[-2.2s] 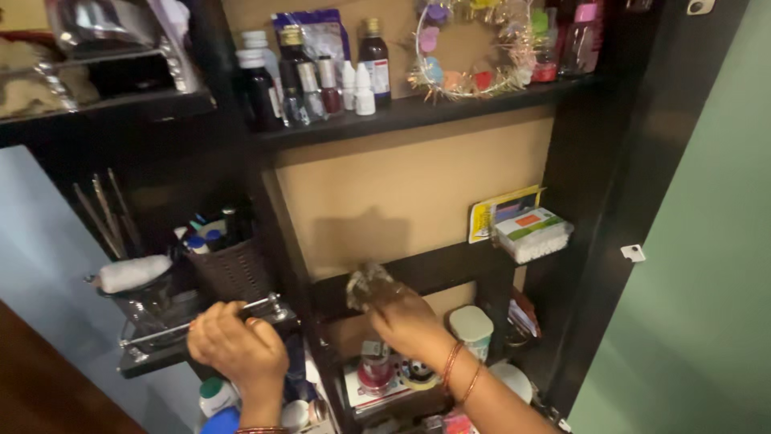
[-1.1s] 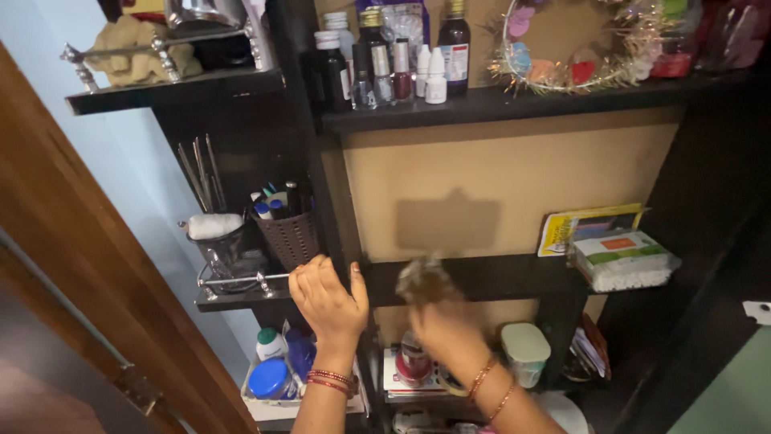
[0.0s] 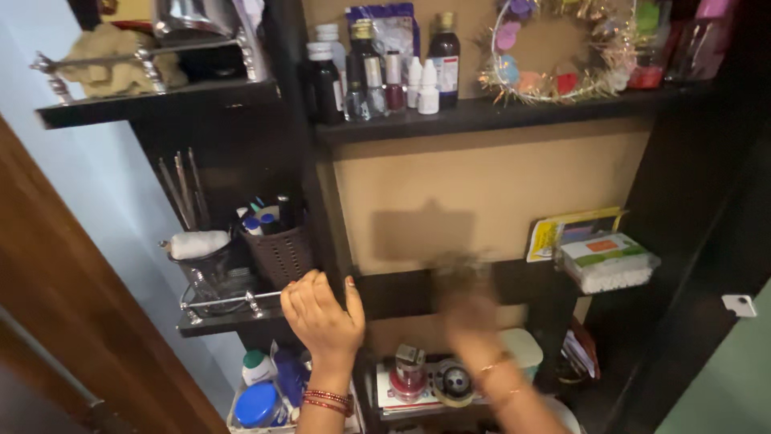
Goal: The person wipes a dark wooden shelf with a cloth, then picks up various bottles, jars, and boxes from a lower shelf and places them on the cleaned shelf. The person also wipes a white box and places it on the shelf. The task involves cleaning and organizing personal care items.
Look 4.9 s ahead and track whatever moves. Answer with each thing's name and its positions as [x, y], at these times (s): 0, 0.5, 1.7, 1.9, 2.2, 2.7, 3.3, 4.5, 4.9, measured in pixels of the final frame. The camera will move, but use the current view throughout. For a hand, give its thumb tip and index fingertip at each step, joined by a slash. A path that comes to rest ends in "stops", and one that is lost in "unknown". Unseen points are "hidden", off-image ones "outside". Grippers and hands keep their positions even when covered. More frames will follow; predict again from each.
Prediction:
checkered cleaning cloth: [463, 271] [521, 269] [593, 249] [628, 242] [600, 257] [623, 282] [433, 291] [553, 380] [517, 402]
right hand: [446, 292]/[453, 276] [505, 288]/[513, 283] [580, 267]/[595, 247] [583, 262]/[616, 238] [584, 273]/[597, 266] [570, 307]/[592, 298] [437, 316]/[434, 291] [554, 394]/[562, 386] [520, 413]/[526, 407]

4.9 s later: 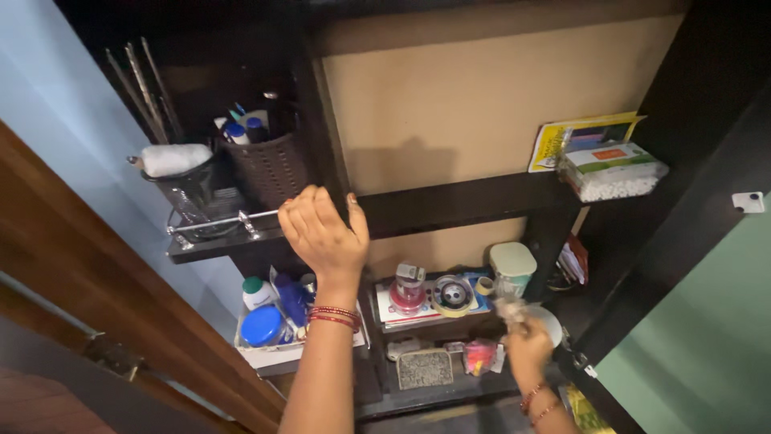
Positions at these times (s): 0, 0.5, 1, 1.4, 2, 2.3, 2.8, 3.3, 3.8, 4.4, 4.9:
checkered cleaning cloth: [513, 312] [507, 255] [502, 256] [524, 303] [523, 293] [499, 204] [499, 187] [377, 207] [374, 197] [418, 212] [402, 206]
right hand: [515, 322]/[521, 317] [496, 272]/[503, 254] [512, 268]/[513, 255] [519, 320]/[521, 301] [542, 307]/[539, 288] [493, 236]/[485, 214] [477, 203]/[480, 184] [375, 228]/[364, 216] [374, 213]/[379, 188] [417, 239]/[410, 225] [395, 227]/[395, 211]

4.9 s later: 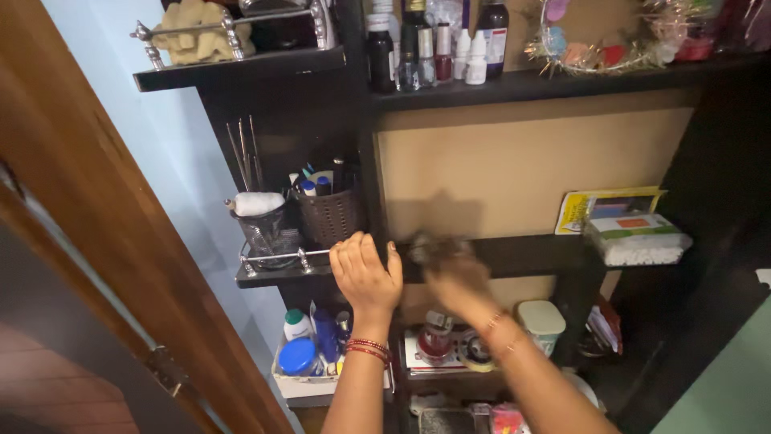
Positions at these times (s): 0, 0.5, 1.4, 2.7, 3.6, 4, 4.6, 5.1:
checkered cleaning cloth: [436, 250] [470, 243] [427, 221] [411, 259] [407, 253] [432, 284] [279, 427] [340, 391]
blue-lidded jar: [299, 358] [299, 358] [299, 358] [299, 358] [295, 363] [294, 399] [285, 432] [309, 420]
left hand: [390, 243]/[369, 235] [390, 244]/[367, 235] [395, 247]/[369, 234] [285, 358]/[240, 354] [316, 364]/[258, 358] [317, 402]/[265, 388] [304, 420]/[274, 400] outside/[277, 401]
right hand: [429, 267]/[430, 254] [472, 256]/[484, 256] [440, 211]/[433, 206] [411, 261]/[411, 248] [409, 256]/[410, 238] [430, 313]/[428, 297] outside/[278, 429] [343, 393]/[328, 384]

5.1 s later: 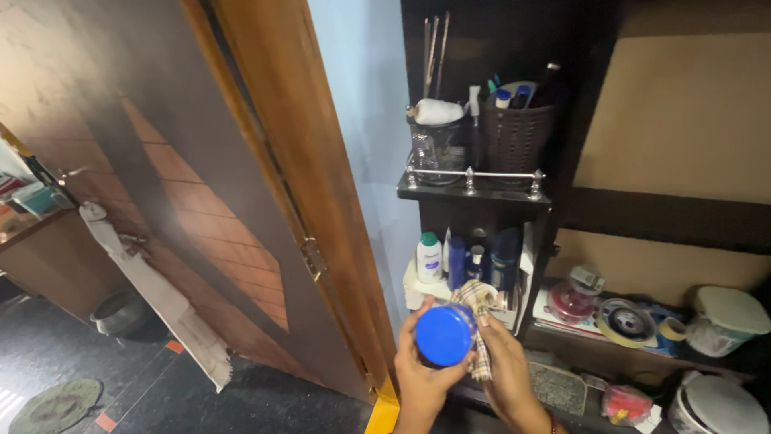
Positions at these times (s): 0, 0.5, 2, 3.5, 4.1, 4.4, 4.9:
checkered cleaning cloth: [478, 319] [580, 357] outside [684, 337] [675, 369] [761, 282] outside
blue-lidded jar: [445, 335] [550, 329] [598, 177] stops
white powder bottle with green cap: [429, 258] [429, 258] [434, 253] [628, 397] [643, 385] [635, 299] [704, 174]
left hand: [473, 357]/[427, 307] [591, 359]/[537, 291] [441, 252]/[422, 236] [662, 416]/[634, 367] [655, 415]/[639, 318] [684, 314]/[627, 276] [728, 187]/[702, 136]
right hand: [483, 322]/[465, 309] [593, 335]/[578, 330] outside [682, 325]/[669, 303] [680, 366]/[681, 367] outside/[754, 262] outside

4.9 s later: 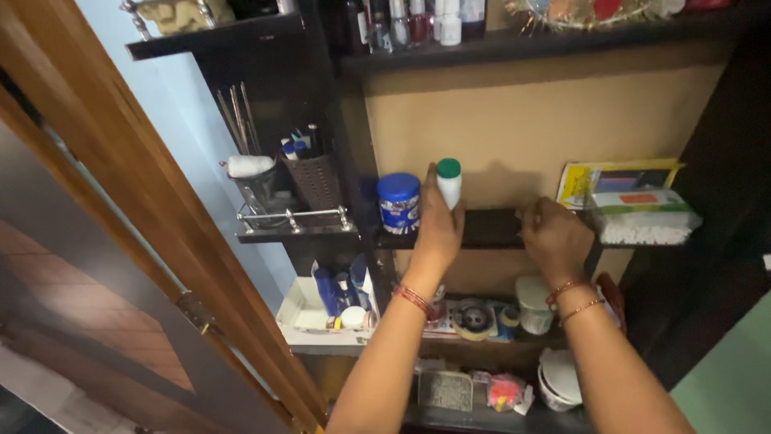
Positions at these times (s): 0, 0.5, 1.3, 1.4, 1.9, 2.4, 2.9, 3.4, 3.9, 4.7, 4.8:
checkered cleaning cloth: [528, 217] [529, 209] [521, 204] [524, 200] [528, 203] [526, 207] [526, 202] [391, 346] [410, 328] [377, 319] [391, 314]
white powder bottle with green cap: [448, 189] [436, 173] [431, 183] stops
white cream tube: [316, 272] [316, 272] [316, 272] [316, 272] [308, 269] [316, 281] [327, 299] [400, 362] [404, 343] [415, 372] [414, 363]
left hand: [461, 198]/[430, 163] [450, 218]/[447, 199] [319, 289]/[305, 283] [299, 288]/[290, 283] [304, 265]/[301, 269] [310, 254]/[301, 254] [295, 318]/[296, 311] [386, 359]/[389, 359] [407, 350]/[401, 331] [394, 329]/[422, 369] [399, 336]/[422, 364]
right hand: [528, 200]/[529, 213] [528, 198]/[529, 206] [527, 200]/[537, 212] [533, 201]/[541, 213] [535, 201]/[544, 213] [531, 207]/[538, 217] [533, 199]/[535, 211] [401, 330]/[409, 333] [430, 321]/[432, 322] [390, 320]/[388, 306] [394, 312]/[408, 310]

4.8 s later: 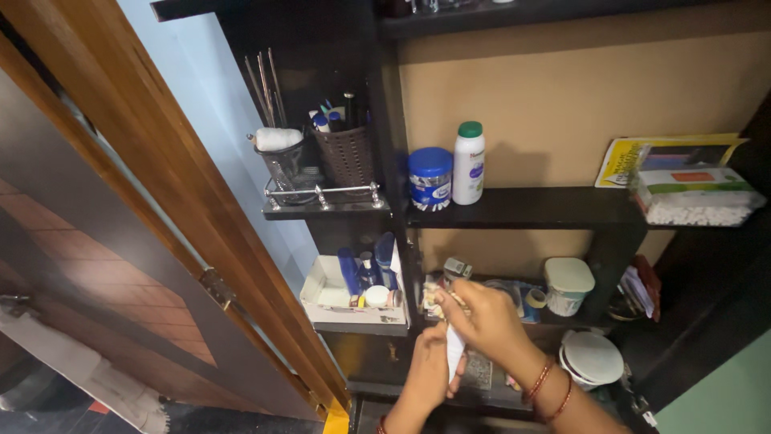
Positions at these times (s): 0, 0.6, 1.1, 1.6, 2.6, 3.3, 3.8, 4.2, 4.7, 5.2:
checkered cleaning cloth: [435, 299] [460, 342] [463, 356] [468, 322] [572, 194] stops
white cream tube: [454, 350] [426, 308] [432, 308] [423, 312] [520, 176] [506, 148] [497, 147] [503, 146] [502, 154] [502, 154]
left hand: [441, 322]/[464, 351] [437, 313]/[432, 294] [448, 315]/[460, 311] [434, 315]/[447, 303] [524, 195]/[510, 175] [534, 168]/[513, 175] [504, 181]/[506, 186] [514, 168]/[511, 174] [529, 176]/[512, 194] [426, 299]/[414, 292]
right hand: [439, 297]/[452, 296] [461, 303]/[438, 301] [472, 330]/[460, 338] [470, 323]/[485, 329] [581, 185]/[587, 199] [580, 187]/[589, 200] [581, 188]/[589, 198] [580, 188]/[590, 198] [580, 187]/[590, 200] [571, 194]/[577, 196]

